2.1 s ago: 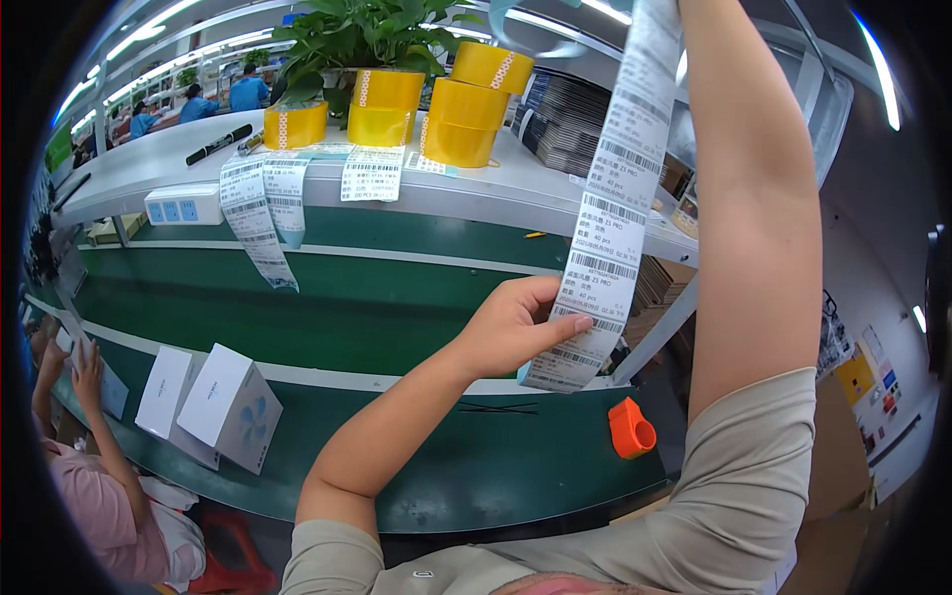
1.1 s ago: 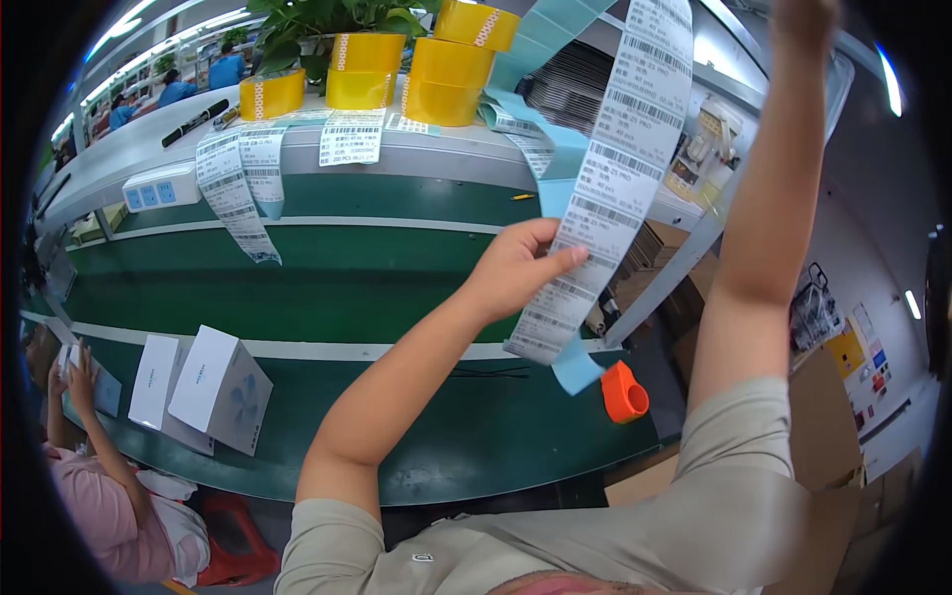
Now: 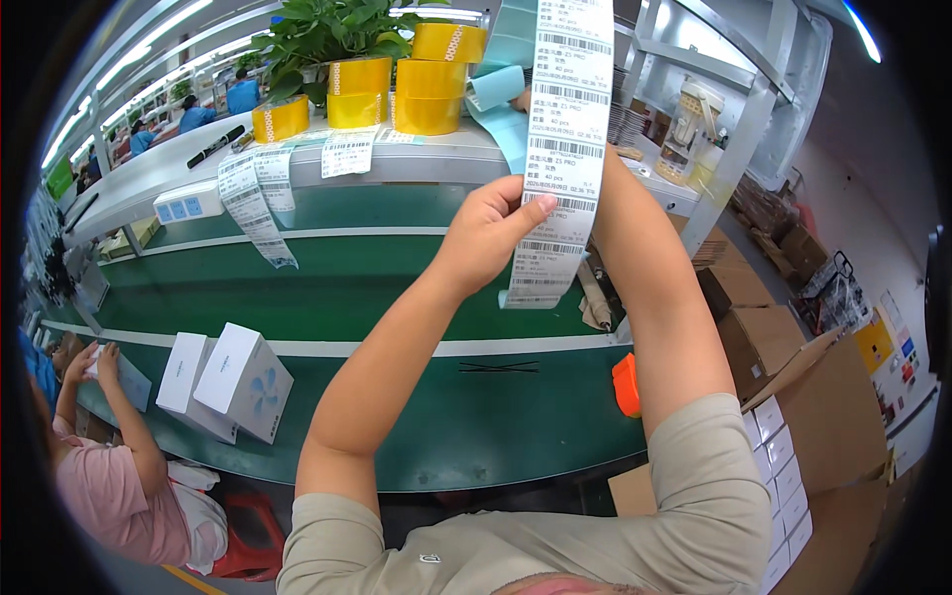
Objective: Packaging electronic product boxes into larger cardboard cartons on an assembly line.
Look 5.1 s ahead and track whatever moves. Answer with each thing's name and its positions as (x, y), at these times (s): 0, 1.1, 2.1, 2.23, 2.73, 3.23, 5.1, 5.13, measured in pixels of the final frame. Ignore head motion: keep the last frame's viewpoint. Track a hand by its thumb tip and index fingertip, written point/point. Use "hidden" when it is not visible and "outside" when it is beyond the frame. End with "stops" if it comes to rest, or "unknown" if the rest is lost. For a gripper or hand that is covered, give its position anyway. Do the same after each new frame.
long barcode label strip: (565, 149) (531, 172) (516, 145) (505, 143) (511, 148) (510, 181) (403, 208) (403, 208)
white desk fan box: (242, 382) (242, 382) (242, 382) (242, 382) (242, 382) (242, 382) (301, 371) (303, 374)
white desk fan box: (187, 384) (187, 384) (187, 384) (187, 384) (187, 384) (187, 384) (254, 379) (252, 383)
white desk fan box: (128, 379) (128, 379) (128, 379) (128, 379) (128, 379) (128, 379) (216, 388) (214, 395)
left hand: (553, 198)/(562, 191) (480, 125)/(495, 103) (488, 109)/(473, 92) (504, 139)/(488, 114) (485, 210)/(451, 167) (498, 270)/(495, 259) (180, 422)/(182, 411) (188, 428)/(188, 417)

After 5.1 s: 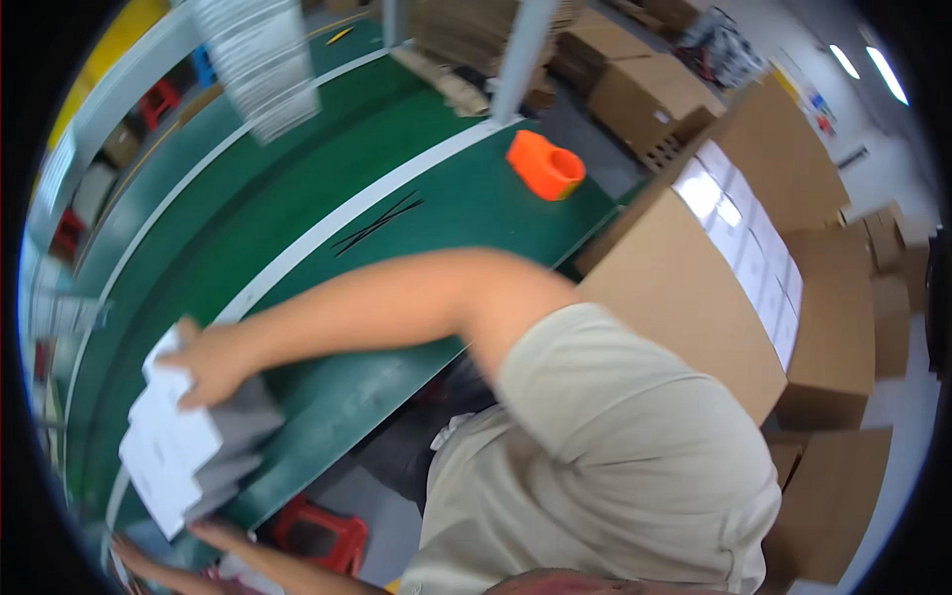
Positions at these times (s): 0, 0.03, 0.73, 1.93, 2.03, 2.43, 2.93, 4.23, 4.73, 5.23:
white desk fan box: (208, 379) (210, 382) (352, 266) (409, 254) stops
white desk fan box: (186, 424) (187, 431) (310, 324) (346, 274) stops
white desk fan box: (167, 476) (170, 486) (255, 382) (289, 333) stops
bunch of thin black ties: (378, 223) (378, 223) hidden hidden hidden hidden hidden (251, 229) (230, 225) (232, 226)
left hand: (187, 515)/(181, 502) (196, 514)/(188, 502) (349, 418)/(312, 398) (301, 266)/(295, 243) (301, 268)/(297, 247) (292, 268)/(288, 269) (275, 274)/(269, 270) (247, 256)/(248, 258) (237, 259)/(241, 257) (250, 255)/(255, 251)
right hand: (191, 422)/(163, 367) (200, 406)/(172, 350) (373, 238)/(370, 166) (287, 230)/(291, 208) (280, 247)/(290, 228) (284, 250)/(291, 231) (274, 252)/(274, 232) (259, 212)/(259, 209) (225, 199)/(223, 191) (218, 206)/(219, 204)

